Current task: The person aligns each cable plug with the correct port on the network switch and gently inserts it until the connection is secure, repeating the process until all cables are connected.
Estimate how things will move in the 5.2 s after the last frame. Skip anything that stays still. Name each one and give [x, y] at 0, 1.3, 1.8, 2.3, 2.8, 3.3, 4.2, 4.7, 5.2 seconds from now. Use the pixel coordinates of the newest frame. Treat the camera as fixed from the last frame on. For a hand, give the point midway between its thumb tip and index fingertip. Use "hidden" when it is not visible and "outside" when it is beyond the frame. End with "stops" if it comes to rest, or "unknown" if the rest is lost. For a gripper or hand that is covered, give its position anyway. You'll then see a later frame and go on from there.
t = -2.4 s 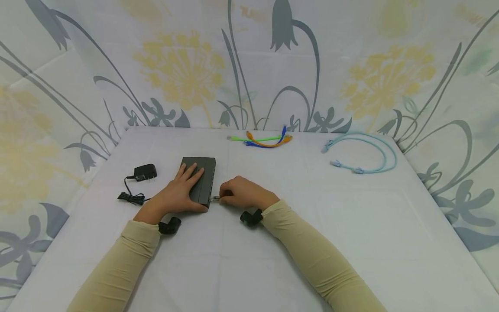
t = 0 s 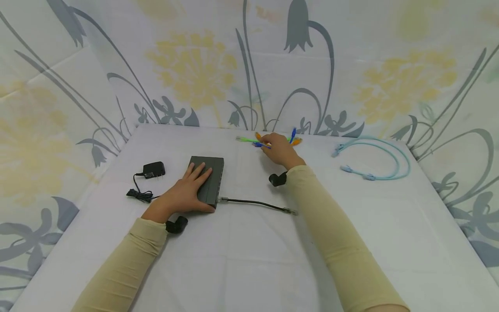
short orange network cable: [263, 142] [269, 146] [269, 147] [268, 149] [271, 150] [269, 156] [259, 163] [260, 168] [278, 177]
right hand: [263, 146] [273, 147] [274, 148] [274, 149] [276, 152] [278, 155] [262, 167] stops

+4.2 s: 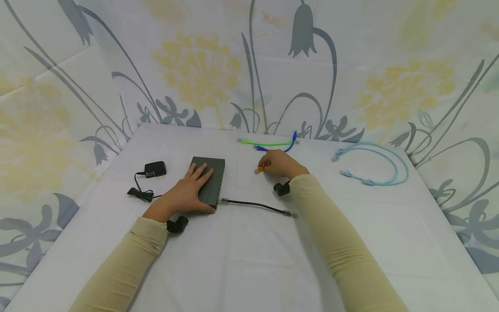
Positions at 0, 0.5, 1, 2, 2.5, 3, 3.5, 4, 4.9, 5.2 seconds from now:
short orange network cable: [267, 164] [267, 169] [286, 178] [269, 186] [266, 191] [269, 196] [269, 202] [238, 189] [261, 215] [260, 216]
right hand: [263, 169] [262, 171] [263, 168] [251, 176] [247, 181] [244, 185] [243, 188] [240, 189] [234, 192] [233, 193]

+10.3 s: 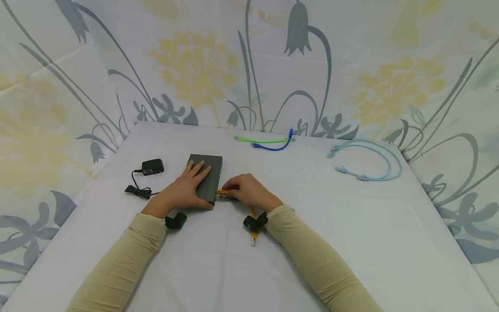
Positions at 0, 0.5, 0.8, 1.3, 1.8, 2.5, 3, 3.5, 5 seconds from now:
right hand: [226, 191] [229, 189] [232, 185] [237, 175] [243, 165] [252, 154] [258, 150] [264, 149] [262, 152]

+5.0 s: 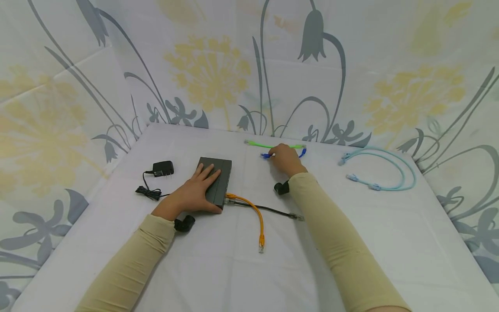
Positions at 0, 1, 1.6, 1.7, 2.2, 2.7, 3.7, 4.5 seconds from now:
short dark blue network cable: [285, 158] [282, 162] [272, 158] [272, 158] [278, 155] [296, 173] [287, 175] [277, 193]
right hand: [272, 157] [266, 161] [264, 161] [265, 161] [267, 158] [264, 155] [262, 158] [252, 177]

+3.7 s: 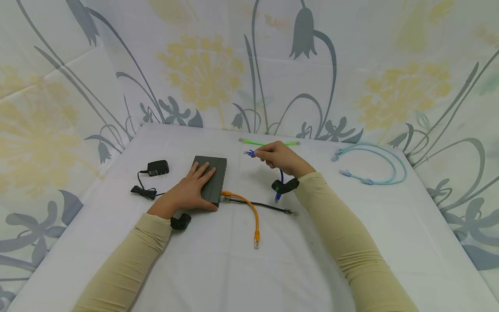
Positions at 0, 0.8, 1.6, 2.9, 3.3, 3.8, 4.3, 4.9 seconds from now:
short dark blue network cable: [281, 172] [271, 189] [268, 201] [262, 208] stops
right hand: [256, 155] [247, 175] [239, 181] [234, 188] stops

